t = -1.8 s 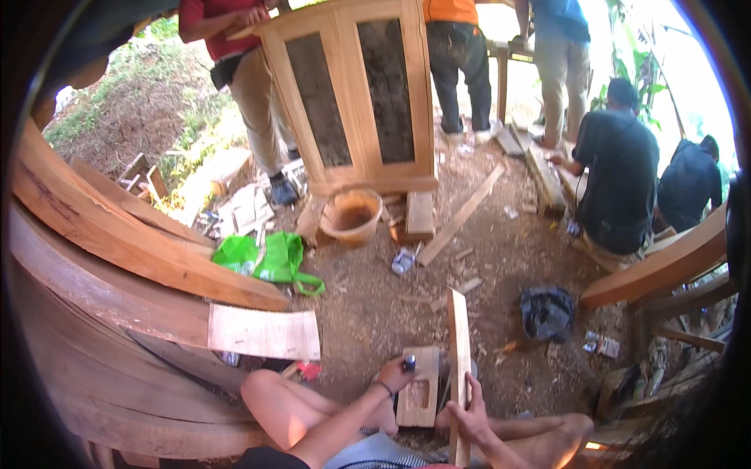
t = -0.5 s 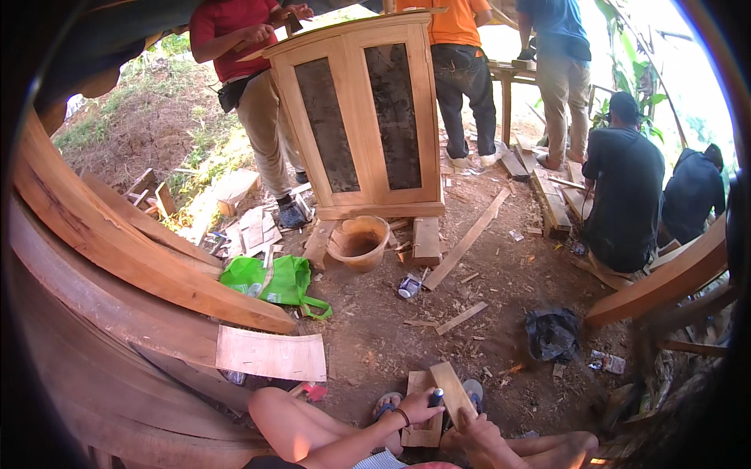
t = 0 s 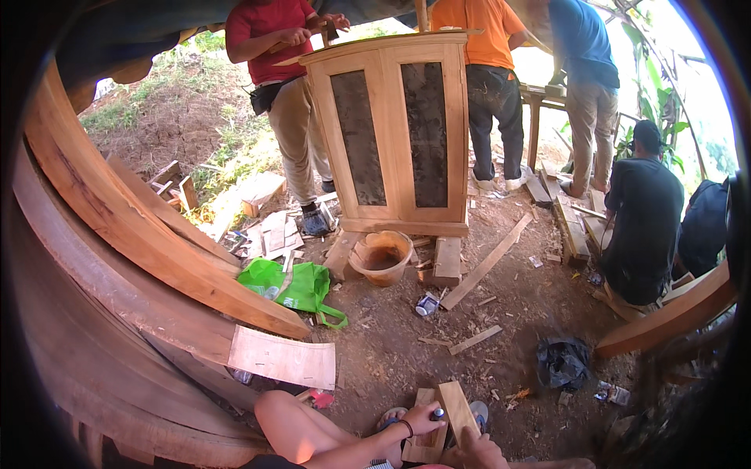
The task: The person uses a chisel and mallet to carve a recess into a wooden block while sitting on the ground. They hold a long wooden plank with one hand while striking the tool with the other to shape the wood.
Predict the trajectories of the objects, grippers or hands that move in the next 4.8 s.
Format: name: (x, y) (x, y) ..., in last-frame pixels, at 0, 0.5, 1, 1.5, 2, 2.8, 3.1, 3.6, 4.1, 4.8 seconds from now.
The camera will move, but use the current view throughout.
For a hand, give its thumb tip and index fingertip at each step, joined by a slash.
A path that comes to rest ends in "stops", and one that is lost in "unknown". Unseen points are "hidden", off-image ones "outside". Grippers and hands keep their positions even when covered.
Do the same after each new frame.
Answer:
blue-handled chisel: (437, 414) (439, 416) (433, 408) (428, 401) stops
long wooden plank: (464, 426) (465, 426) (464, 426) (466, 432) (492, 433) (496, 439) (491, 441) stops
left hand: (445, 423)/(436, 414) (449, 424)/(440, 416) (447, 412)/(443, 407) (440, 408)/(434, 402) (436, 408)/(431, 404) (431, 406)/(427, 402) stops
right hand: (462, 445)/(469, 433) (459, 447)/(469, 431) (458, 451)/(469, 432) (462, 449)/(472, 427) (499, 427)/(477, 438) (501, 425)/(483, 436) (495, 429)/(487, 434) (493, 430)/(487, 433) stops

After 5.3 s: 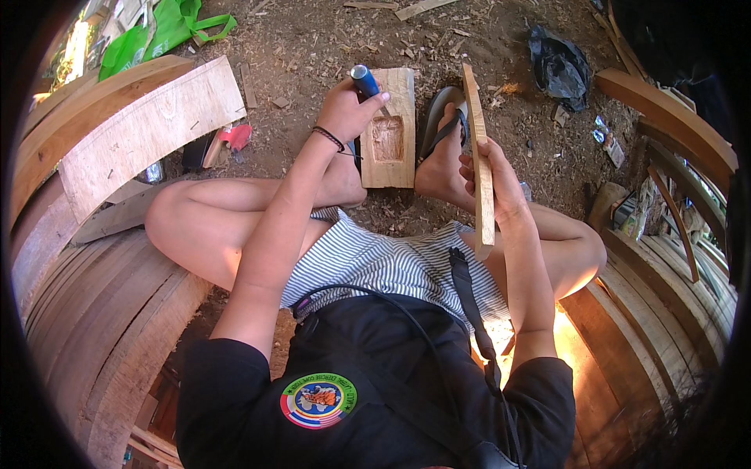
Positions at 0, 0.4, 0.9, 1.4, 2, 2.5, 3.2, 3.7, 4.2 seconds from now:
blue-handled chisel: (370, 88) (386, 94) (392, 99) (397, 88) (399, 92) (401, 94) (353, 88) (368, 92) (373, 95)
long wooden plank: (480, 158) (472, 145) (442, 123) (551, 93) (413, 119) (493, 92) (472, 151) stops
left hand: (384, 98)/(376, 89) (397, 109)/(392, 96) (404, 110)/(400, 94) (408, 105)/(403, 88) (403, 102)/(403, 85) (407, 106)/(403, 88) (369, 94)/(361, 88) (383, 98)/(375, 91) (391, 100)/(381, 94)
right hand: (480, 145)/(479, 138) (467, 167)/(480, 134) (451, 212)/(468, 124) (447, 201)/(511, 71) (426, 189)/(448, 108) (439, 208)/(502, 125) (466, 176)/(483, 136) stops

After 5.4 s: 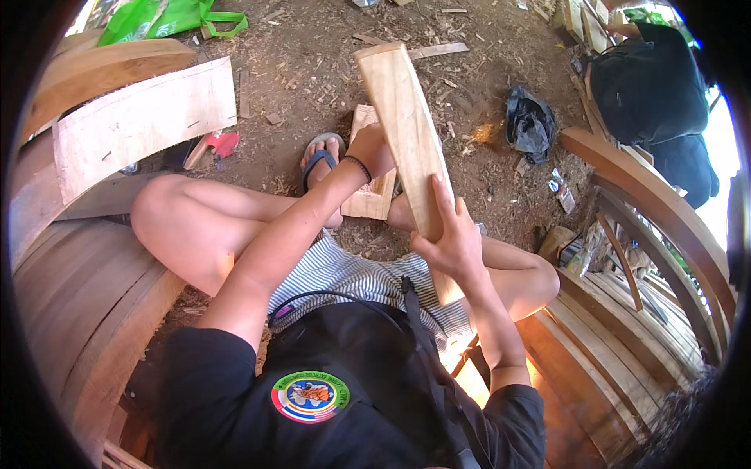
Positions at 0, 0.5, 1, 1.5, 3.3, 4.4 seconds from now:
blue-handled chisel: hidden (412, 113) (402, 109) (392, 106) (371, 99) (396, 104)
long wooden plank: (420, 164) (605, 201) (447, 135) (466, 177) hidden (515, 123)
left hand: (406, 144)/(407, 128) (415, 127)/(406, 114) (424, 128)/(421, 114) (405, 114)/(400, 110) (382, 114)/(378, 100) (400, 123)/(402, 101)
right hand: (427, 235)/(452, 172) (506, 239)/(563, 164) (450, 209)/(478, 146) (459, 183)/(476, 166) unknown

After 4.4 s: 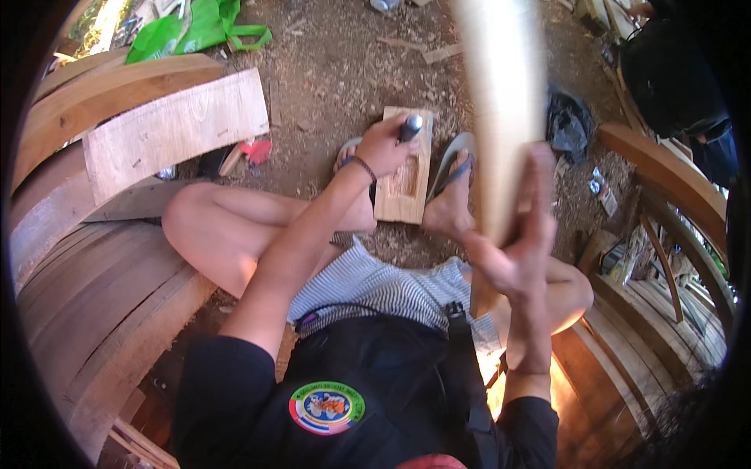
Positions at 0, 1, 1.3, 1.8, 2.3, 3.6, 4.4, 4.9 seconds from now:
blue-handled chisel: (408, 129) (380, 101) (388, 111) (392, 121) (395, 125) (407, 132) stops
long wooden plank: (502, 141) (464, 191) (467, 182) (462, 188) (460, 188) (547, 222) (623, 237) (496, 171)
left hand: (414, 147)/(414, 125) (396, 110)/(384, 102) (401, 125)/(392, 113) (407, 136)/(398, 122) (408, 140)/(400, 130) (414, 148)/(410, 125) (419, 153)/(418, 129) (424, 144)/(412, 131)
right hand: (457, 231)/(501, 151) (457, 219)/(482, 182) (458, 216)/(484, 176) (452, 221)/(481, 178) (449, 224)/(479, 178) (485, 273)/(539, 178) (499, 268)/(559, 186) (479, 193)/(511, 162)

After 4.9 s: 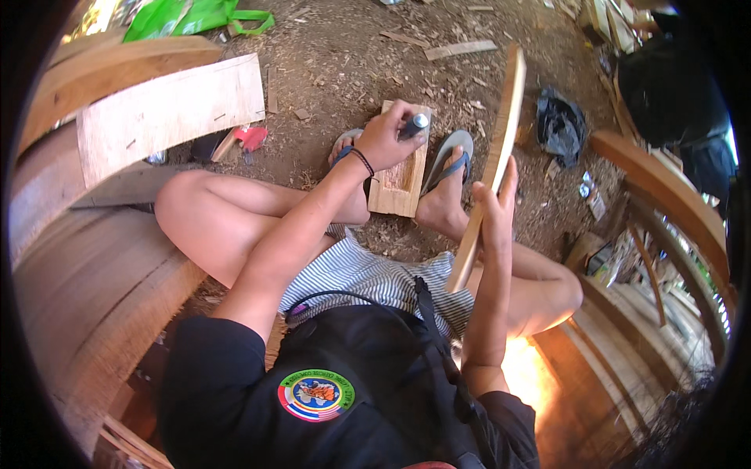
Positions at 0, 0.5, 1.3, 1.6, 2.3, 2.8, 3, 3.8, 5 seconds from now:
blue-handled chisel: (412, 127) (398, 96) (379, 112) (384, 113) (387, 115) (388, 115) (390, 118) (404, 121) (400, 116)
long wooden plank: (495, 168) (435, 188) (437, 190) (437, 191) (438, 190) (437, 191) (437, 190) (481, 125) (456, 194)
left hand: (426, 136)/(414, 122) (419, 90)/(406, 87) (390, 116)/(378, 109) (398, 121)/(380, 110) (403, 122)/(381, 109) (404, 124)/(383, 110) (406, 128)/(389, 113) (412, 136)/(405, 114) (417, 122)/(403, 103)
right hand: (478, 188)/(509, 160) (429, 196)/(446, 177) (427, 195)/(449, 176) (426, 198)/(451, 178) (425, 197)/(450, 177) (425, 197)/(450, 175) (425, 197)/(451, 176) (449, 223)/(501, 154) (452, 208)/(459, 179)

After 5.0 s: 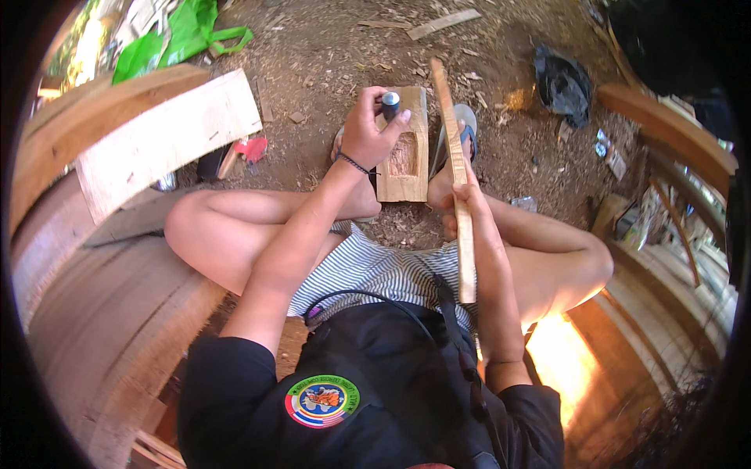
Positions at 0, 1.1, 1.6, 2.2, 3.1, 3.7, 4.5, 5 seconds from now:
blue-handled chisel: (390, 109) (369, 93) (364, 104) (373, 111) (396, 127) (384, 110) (370, 91) (380, 99)
long wooden plank: (458, 176) (445, 189) (447, 190) (445, 192) (489, 135) (418, 134) (476, 144) (463, 148)
left hand: (407, 112)/(390, 97) (376, 56)/(363, 62) (384, 109)/(373, 103) (392, 116)/(381, 106) (409, 134)/(401, 121) (413, 119)/(410, 101) (386, 99)/(376, 94) (395, 107)/(387, 103)
right hand: (454, 190)/(459, 161) (451, 172)/(442, 167) (449, 174)/(439, 169) (447, 176)/(436, 175) (467, 214)/(505, 140) (447, 199)/(462, 122) (465, 179)/(492, 138) (452, 187)/(481, 141)

